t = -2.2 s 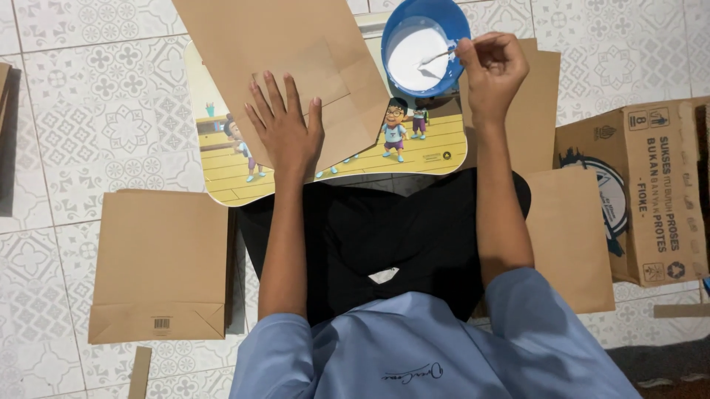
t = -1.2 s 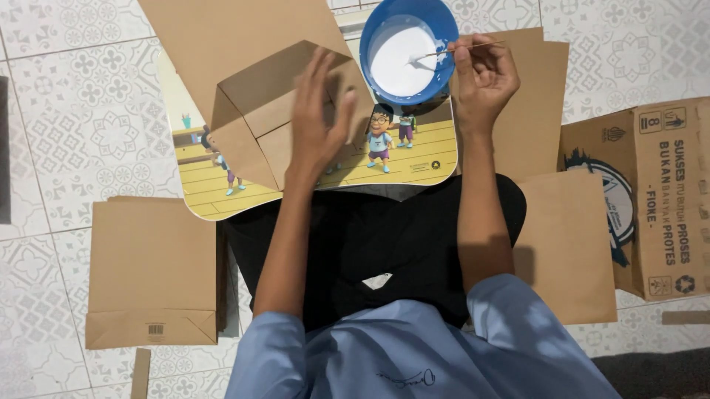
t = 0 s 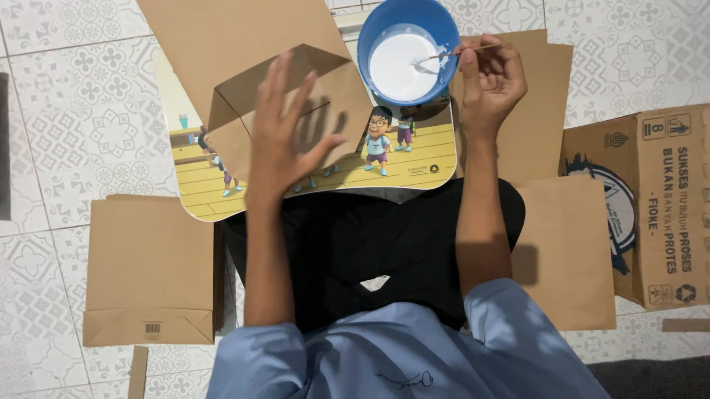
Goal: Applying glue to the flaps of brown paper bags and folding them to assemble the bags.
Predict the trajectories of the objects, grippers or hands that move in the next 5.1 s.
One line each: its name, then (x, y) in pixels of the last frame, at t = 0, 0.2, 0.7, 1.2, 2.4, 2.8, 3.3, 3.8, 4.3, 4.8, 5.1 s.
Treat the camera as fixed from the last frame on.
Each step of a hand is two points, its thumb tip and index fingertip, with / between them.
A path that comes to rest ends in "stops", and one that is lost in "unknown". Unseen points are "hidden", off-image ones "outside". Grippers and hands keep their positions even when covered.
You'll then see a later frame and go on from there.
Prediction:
wooden glue stick: (455, 53) (456, 55) (459, 56) (467, 52) (457, 51) (452, 36) (454, 34) (338, 104) (331, 119) (331, 125) (330, 127)
brown paper bag with open bottom flaps: (253, 73) (253, 73) (249, 79) (227, 87) (242, 83) (241, 82) (240, 83) (248, 105) (264, 109) stops
left hand: (350, 136)/(316, 73) (270, 163)/(237, 127) (263, 189)/(232, 144) (283, 183)/(238, 152) (297, 170)/(245, 141) (296, 170)/(244, 140) (294, 168)/(246, 135) (292, 167)/(237, 136) (292, 166)/(234, 135) (294, 163)/(235, 134) (290, 164)/(245, 134)
right hand: (464, 54)/(483, 39) (465, 54)/(493, 33) (467, 52)/(491, 44) (481, 50)/(502, 47) (467, 43)/(489, 39) (465, 31)/(489, 20) (475, 34)/(499, 25) (351, 98)/(370, 84) (332, 112)/(348, 101) (336, 116)/(349, 107) (335, 118)/(348, 110)

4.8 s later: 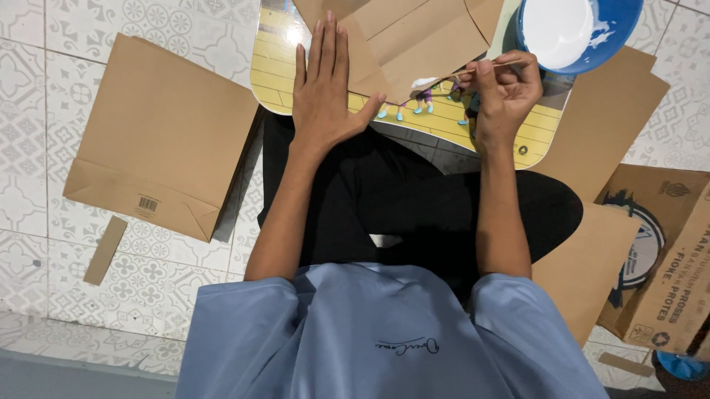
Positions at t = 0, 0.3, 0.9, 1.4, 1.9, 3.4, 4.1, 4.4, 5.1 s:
wooden glue stick: (469, 71) (466, 73) (457, 78) (455, 80) (454, 78) (463, 77) (467, 76) (469, 75) (473, 73)
left hand: (383, 92)/(339, 28) (381, 92)/(351, 33) (379, 92)/(360, 33) stops
right hand: (483, 64)/(501, 60) (481, 66)/(498, 63) (463, 72)/(481, 68) (461, 74)/(480, 70) (462, 74)/(479, 69) (471, 71)/(488, 68) (475, 69)/(492, 67) (476, 69)/(496, 67) (482, 67)/(500, 64)

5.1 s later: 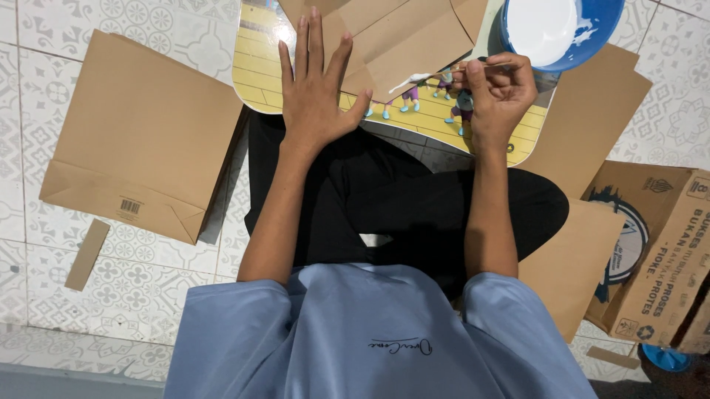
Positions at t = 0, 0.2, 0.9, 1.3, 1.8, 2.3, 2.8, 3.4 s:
wooden glue stick: (464, 70) (465, 69) (467, 69) (468, 68) (470, 66) (473, 65) (475, 64) (479, 63)
right hand: (473, 64)/(491, 60) (474, 63)/(493, 60) (476, 61)/(495, 58) (475, 62)/(496, 57) (479, 60)/(498, 55) (480, 60)/(501, 54) (481, 60)/(502, 54) (484, 59)/(505, 50)

